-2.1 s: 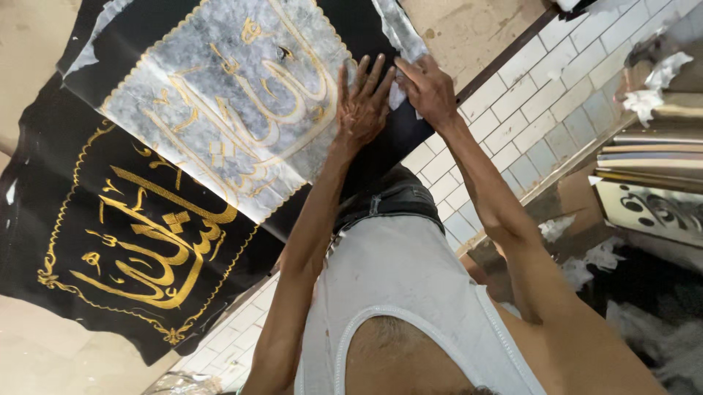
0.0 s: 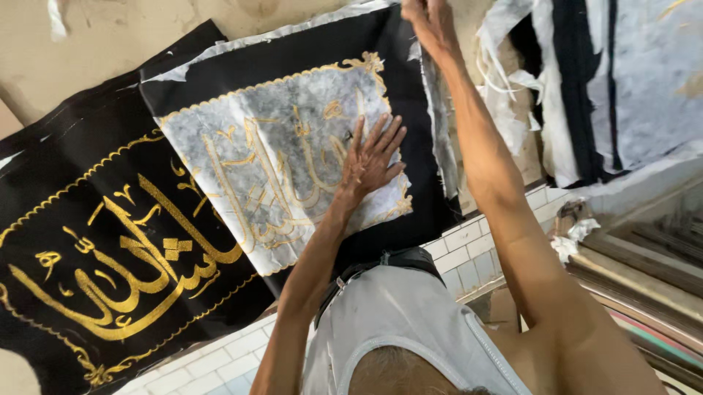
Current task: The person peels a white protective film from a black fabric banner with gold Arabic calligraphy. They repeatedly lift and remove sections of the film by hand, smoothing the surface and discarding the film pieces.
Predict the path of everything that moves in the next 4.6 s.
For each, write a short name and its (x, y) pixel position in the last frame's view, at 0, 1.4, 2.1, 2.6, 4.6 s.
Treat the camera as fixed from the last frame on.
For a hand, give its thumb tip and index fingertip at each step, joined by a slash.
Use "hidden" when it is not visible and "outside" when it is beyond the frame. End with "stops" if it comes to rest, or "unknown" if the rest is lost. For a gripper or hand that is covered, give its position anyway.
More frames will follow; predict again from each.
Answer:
black banner with gold calligraphy: (297, 165) hidden (109, 253) stops
black banner with gold calligraphy: hidden (342, 184) (337, 157) (327, 152) (323, 164)
torn white film strip: hidden hidden hidden (312, 19) (351, 16)
right hand: outside (364, 212)/(368, 190) (338, 196)/(333, 178) (286, 82)/(236, 74) outside

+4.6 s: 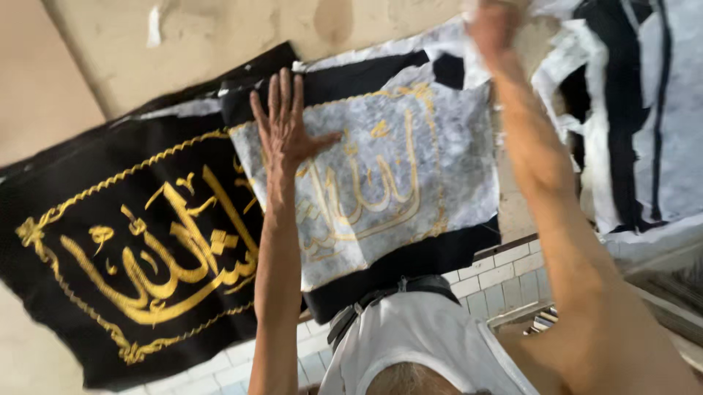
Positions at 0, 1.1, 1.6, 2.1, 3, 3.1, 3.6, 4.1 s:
black banner with gold calligraphy: (362, 181) (348, 177) (350, 169) (351, 177) (339, 180) (338, 180) (349, 182) (356, 180)
torn white film strip: (406, 46) (408, 46) (389, 43) (379, 49) (364, 61) (364, 60) (309, 92) (330, 84)
left hand: (339, 138)/(294, 75) (426, 123)/(414, 55) (404, 111)/(399, 83) (402, 96)/(401, 76) (439, 52)/(444, 57) (426, 67)/(427, 70) (278, 105)/(291, 99) (338, 81)/(330, 63)
right hand: (468, 13)/(474, 7) (473, 56)/(487, 47) (461, 272)/(457, 265) (459, 37)/(463, 20) (459, 52)/(459, 39) (464, 53)/(460, 38) (463, 50)/(457, 36) (394, 62)/(391, 47)

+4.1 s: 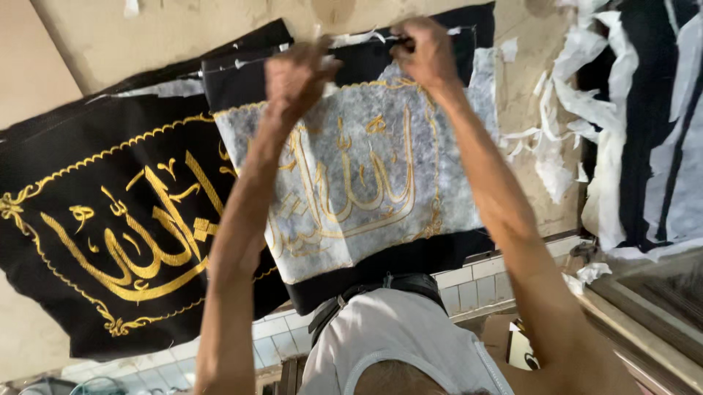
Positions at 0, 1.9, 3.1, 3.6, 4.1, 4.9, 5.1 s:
black banner with gold calligraphy: (351, 170) (346, 166) (341, 166) (342, 162) (337, 163) stops
left hand: (337, 64)/(330, 43) (389, 119)/(387, 92) (380, 116)/(370, 50) (396, 102)/(398, 56) (417, 89)/(430, 65) stops
right hand: (402, 46)/(399, 29) (511, 220)/(515, 206) (470, 106)/(466, 97) (456, 117)/(462, 93) (439, 129)/(451, 98) (443, 142)/(454, 108) (445, 171)/(464, 155)

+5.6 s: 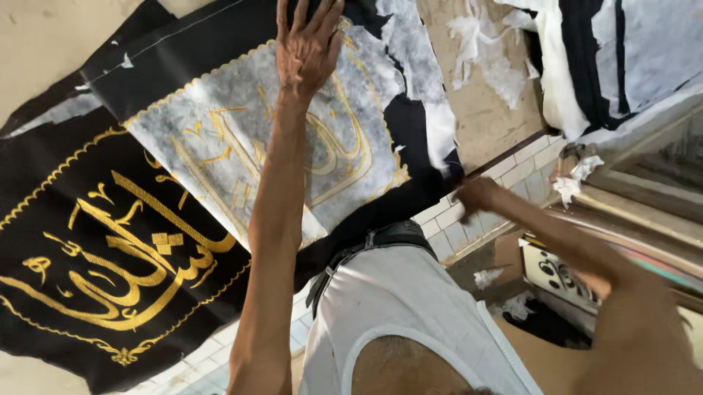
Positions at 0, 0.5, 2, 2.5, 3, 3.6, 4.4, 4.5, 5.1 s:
black banner with gold calligraphy: (275, 137) (276, 134) (271, 149) (268, 140) (265, 131) (251, 134) stops
small white film scrap: hidden hidden (418, 62) (441, 186) (487, 237) hidden hidden hidden hidden
crumpled white film piece: hidden hidden (422, 139) (422, 139) (422, 139) (406, 131) stops
left hand: (342, 35)/(341, 2) (344, 14)/outside outside unknown
right hand: (470, 221)/(453, 198) (356, 37)/(368, 16) outside (456, 224)/(462, 227) (478, 201)/(482, 196) (414, 106)/(419, 92) (439, 160)/(444, 163) (445, 206)/(451, 208) (419, 170)/(431, 144)

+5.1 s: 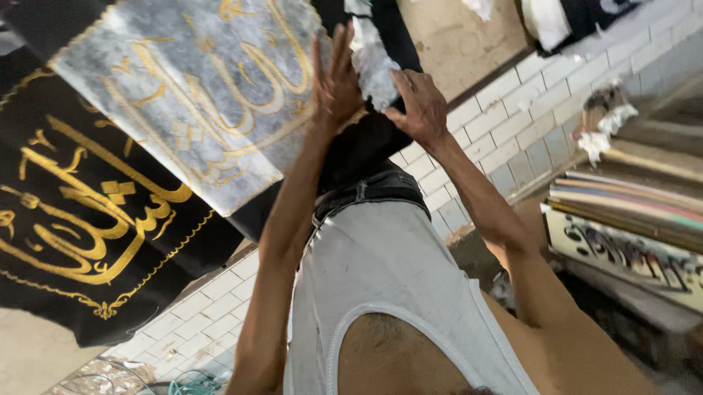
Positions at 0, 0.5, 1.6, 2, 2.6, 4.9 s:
black banner with gold calligraphy: (214, 88) (224, 97) (225, 97) (222, 98) (225, 94) (230, 92)
crumpled white film piece: (376, 68) (393, 45) (380, 24) (392, 22) outside hidden
left hand: (364, 78)/(360, 52) (399, 112)/(371, 53) (391, 81)/(356, 8) (395, 82)/(368, 6) (390, 83)/(350, 2) (368, 29)/outside
right hand: (392, 112)/(400, 78) (398, 37)/(404, 34) (374, 23)/(371, 5) (382, 25)/(379, 1) outside unknown

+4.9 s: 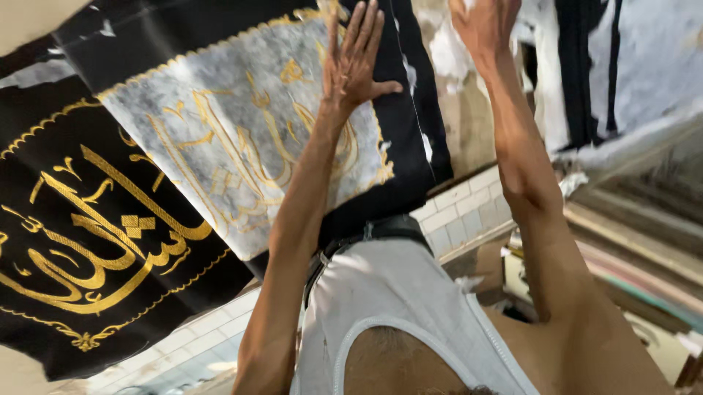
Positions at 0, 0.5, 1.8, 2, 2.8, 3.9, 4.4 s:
black banner with gold calligraphy: (258, 132) (243, 124) (255, 116) (252, 111) (253, 119) (89, 213) (72, 230)
black banner with gold calligraphy: hidden hidden hidden hidden hidden (314, 120) (290, 124)
left hand: (398, 98)/(377, 12) (415, 171)/(413, 130) (375, 128)/(376, 129) (368, 114)/(369, 116) (394, 120)/(373, 110) outside (167, 70)/(100, 69)

